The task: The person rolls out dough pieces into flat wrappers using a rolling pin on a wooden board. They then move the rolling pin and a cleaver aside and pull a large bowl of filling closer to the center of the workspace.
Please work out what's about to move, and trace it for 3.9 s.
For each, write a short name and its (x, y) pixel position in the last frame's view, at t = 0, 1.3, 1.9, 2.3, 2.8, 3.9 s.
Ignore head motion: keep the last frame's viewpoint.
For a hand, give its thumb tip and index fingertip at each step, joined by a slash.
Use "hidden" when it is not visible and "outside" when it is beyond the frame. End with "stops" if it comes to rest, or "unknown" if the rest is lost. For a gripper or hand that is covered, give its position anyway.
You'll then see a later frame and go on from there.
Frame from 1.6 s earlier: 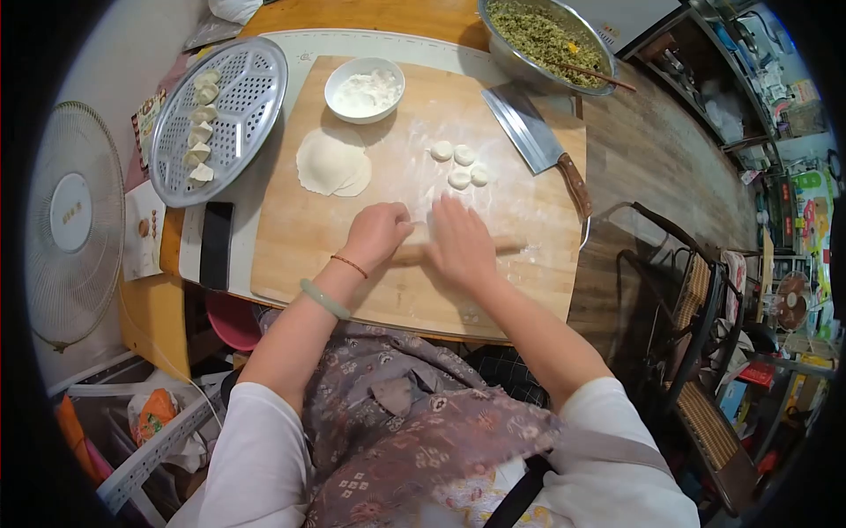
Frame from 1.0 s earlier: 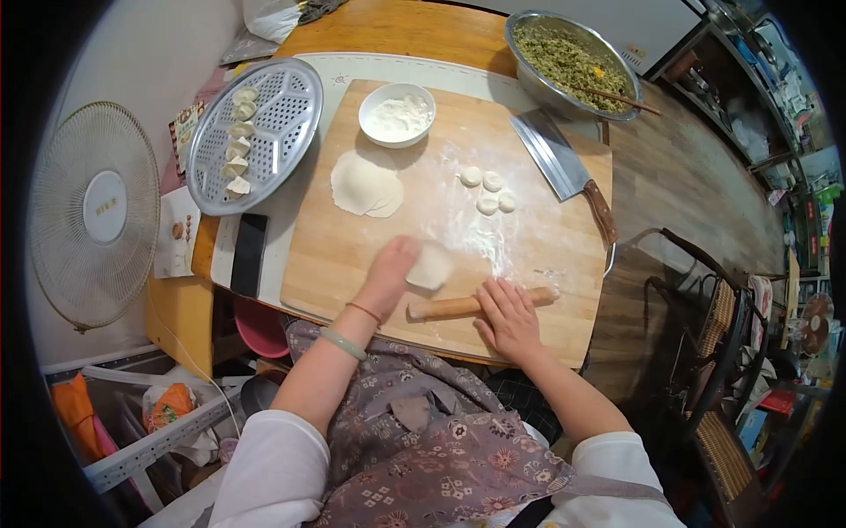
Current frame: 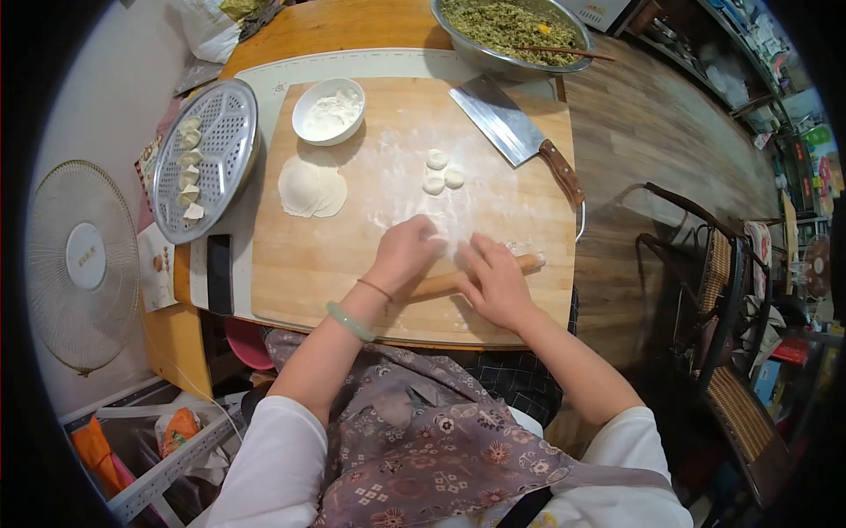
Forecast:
wooden rolling pin: (471, 279) (450, 271) (448, 239) (446, 234) (441, 269) (435, 233)
dough piece (dumpling wrapper): (440, 243) (420, 255) (417, 247) (414, 244) (409, 253) (403, 239)
left hand: (439, 244)/(430, 239) (410, 246)/(405, 245) (408, 233)/(403, 232) (405, 232)/(401, 233) (401, 239)/(397, 238) (393, 231)/(390, 231)
right hand: (460, 280)/(461, 249) (437, 240)/(441, 202) (418, 208)/(432, 168) (414, 215)/(427, 172) (424, 268)/(430, 222) (402, 231)/(413, 184)

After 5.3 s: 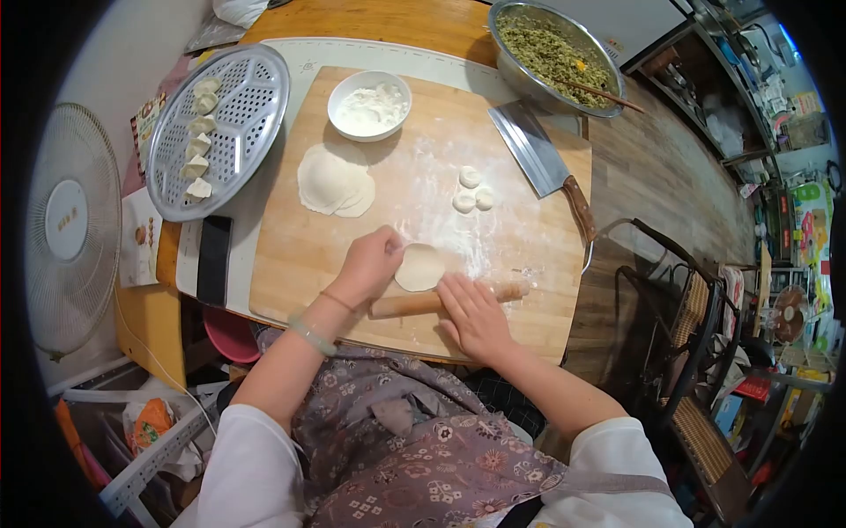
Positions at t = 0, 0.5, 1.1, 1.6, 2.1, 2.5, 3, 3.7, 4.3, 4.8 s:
wooden rolling pin: (447, 300) (451, 273) (443, 275) (444, 305) (457, 306) (455, 311) (478, 310) (488, 266) (485, 306) (480, 290)
dough piece (dumpling wrapper): (419, 267) (413, 256) (410, 253) (408, 264) (326, 175) stops
dough piece (dumpling wrapper): (485, 198) (485, 198) (485, 198) (485, 198) (485, 198) hidden hidden (467, 257) (449, 289) (445, 282)
left hand: (405, 249)/(400, 245) (402, 246)/(396, 243) (398, 244)/(393, 238) (399, 249)/(399, 238) (468, 201)/(474, 164) (445, 263)/(470, 244) (441, 252)/(455, 228) (459, 260)/(455, 255) (447, 278)/(439, 279) (436, 274)/(430, 275)
right hand: (438, 315)/(443, 272) (432, 273)/(439, 235) (429, 275)/(437, 238) (440, 326)/(438, 294) (449, 322)/(444, 297) (453, 320)/(446, 300) (482, 318)/(474, 304) (471, 218)/(486, 183) (468, 283)/(480, 248) (457, 264)/(473, 226)

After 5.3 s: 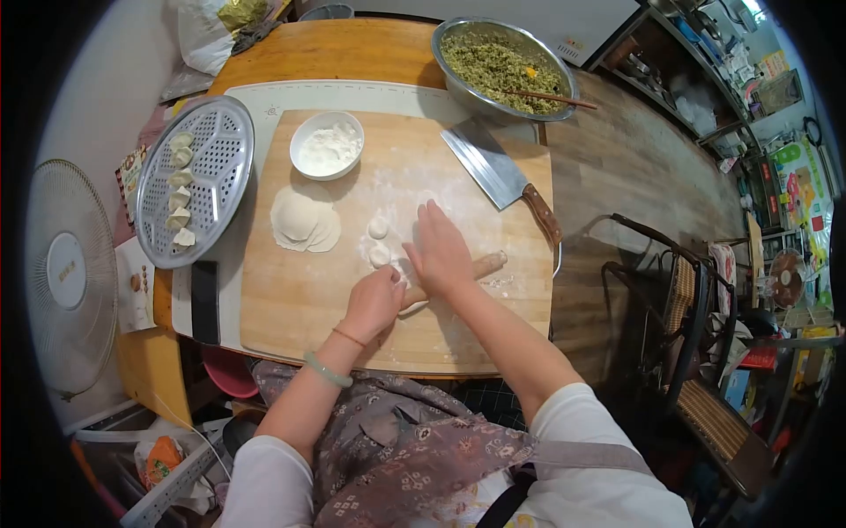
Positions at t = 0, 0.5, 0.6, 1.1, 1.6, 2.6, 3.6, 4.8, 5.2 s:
wooden rolling pin: (446, 284) (442, 285) (444, 316) (443, 318) (433, 288) (423, 311) (420, 296) (414, 305) (422, 333)
dough piece (dumpling wrapper): (412, 302) (408, 306) (408, 304) (406, 308) (398, 301) (392, 300) (383, 286) (379, 290) (367, 287)
left hand: (404, 289)/(395, 288) (398, 285)/(391, 284) (395, 292)/(389, 291) (391, 299)/(386, 298) (388, 289)/(382, 288) (381, 288)/(374, 283) (371, 292)/(364, 286) (366, 298)/(360, 296) (341, 271)/(347, 263)
right hand: (407, 262)/(421, 223) (406, 263)/(422, 224) (419, 303)/(429, 263) (419, 320)/(423, 278) (399, 285)/(406, 242) (402, 306)/(410, 264) (392, 300)/(397, 258) (393, 313)/(395, 272) (416, 358)/(412, 324)

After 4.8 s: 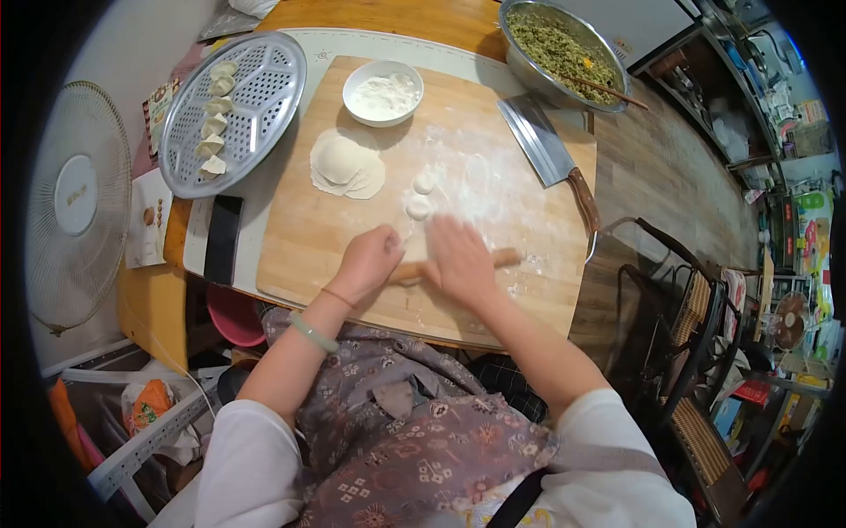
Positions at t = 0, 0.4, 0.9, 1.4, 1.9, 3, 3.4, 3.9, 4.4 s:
wooden rolling pin: (451, 267) (454, 298) (486, 288) (487, 280) (487, 276) (479, 276) (478, 276) (477, 279) (475, 253)
dough piece (dumpling wrapper): (414, 248) (401, 243) (345, 162) stops
dough piece (dumpling wrapper): (419, 207) (419, 207) (440, 227) (463, 258) (459, 259) (452, 253) (449, 253) stops
left hand: (402, 253)/(395, 251) (380, 221)/(386, 214) (434, 231)/(430, 217) (452, 254)/(442, 250) (446, 254)/(438, 252) (441, 240)/(434, 240) (437, 238)/(430, 239) (432, 249)/(428, 247) (431, 244)/(423, 243)
right hand: (427, 272)/(437, 230) (443, 323)/(446, 286) (478, 298)/(477, 273) (471, 253)/(481, 217) (466, 244)/(481, 208) (458, 257)/(477, 216) (457, 263)/(474, 220) (457, 280)/(472, 237) (450, 244)/(466, 205)

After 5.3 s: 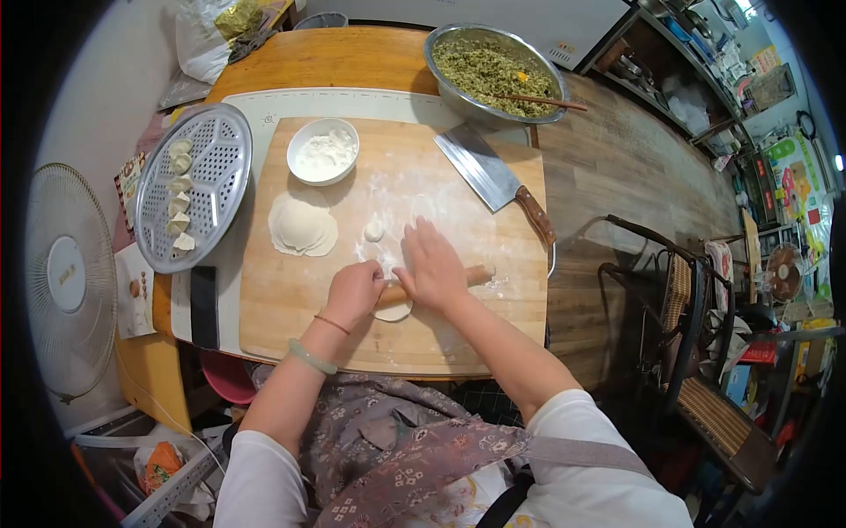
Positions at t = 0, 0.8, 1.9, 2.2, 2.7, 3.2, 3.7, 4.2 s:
wooden rolling pin: (428, 286) (421, 284) (420, 311) (418, 328) (421, 328) (449, 278) (449, 293) (452, 314)
dough piece (dumpling wrapper): (393, 304) (381, 303) (382, 302) (380, 304) (282, 215) stops
dough piece (dumpling wrapper): (374, 231) (374, 231) (374, 231) (374, 231) (374, 226) (416, 300) (410, 291) (410, 304)
left hand: (381, 281)/(375, 280) (375, 283)/(366, 281) (366, 296)/(361, 295) (364, 290)/(363, 289) (368, 230)/(367, 211) (413, 283)/(407, 280) (407, 287)/(399, 284) (400, 294)/(394, 296)
right hand: (401, 281)/(410, 242) (391, 280)/(402, 238) (396, 316)/(397, 278) (406, 346)/(406, 308) (418, 339)/(410, 316) (421, 245)/(433, 211) (422, 271)/(435, 235) (428, 301)/(434, 266)

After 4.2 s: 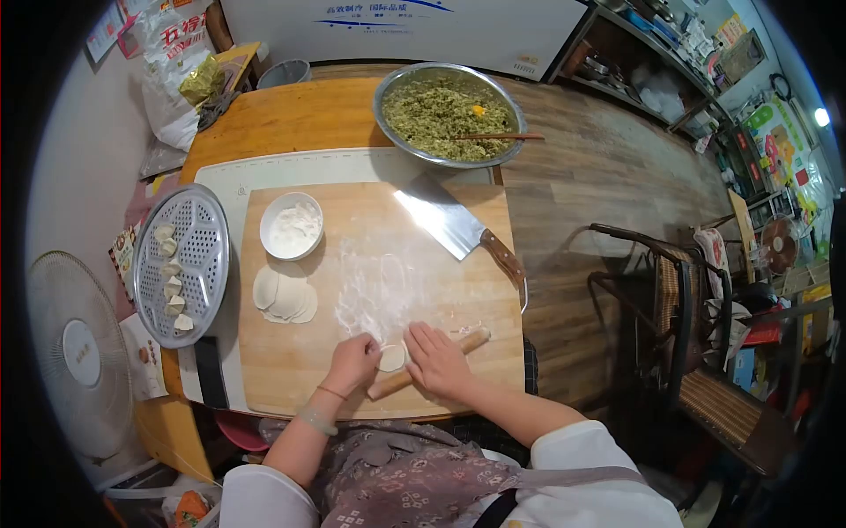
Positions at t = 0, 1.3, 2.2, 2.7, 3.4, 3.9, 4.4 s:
wooden rolling pin: (430, 363) (413, 345) (402, 338) (405, 364) (396, 344) (399, 369) (403, 379)
dough piece (dumpling wrapper): (391, 356) (378, 358) (372, 353) (373, 356) (366, 352) (363, 358) (362, 361)
left hand: (380, 350)/(376, 351) (365, 346)/(362, 348) (364, 340)/(360, 339) (359, 348)/(354, 345) (358, 339)/(351, 337) (352, 347)/(348, 345) (349, 354)/(345, 352)
right hand: (406, 353)/(408, 321) (384, 334)/(389, 299) (372, 321)/(379, 284) (383, 364)/(385, 326) (368, 339)/(371, 302) (383, 377)/(380, 340) (390, 394)/(383, 359)

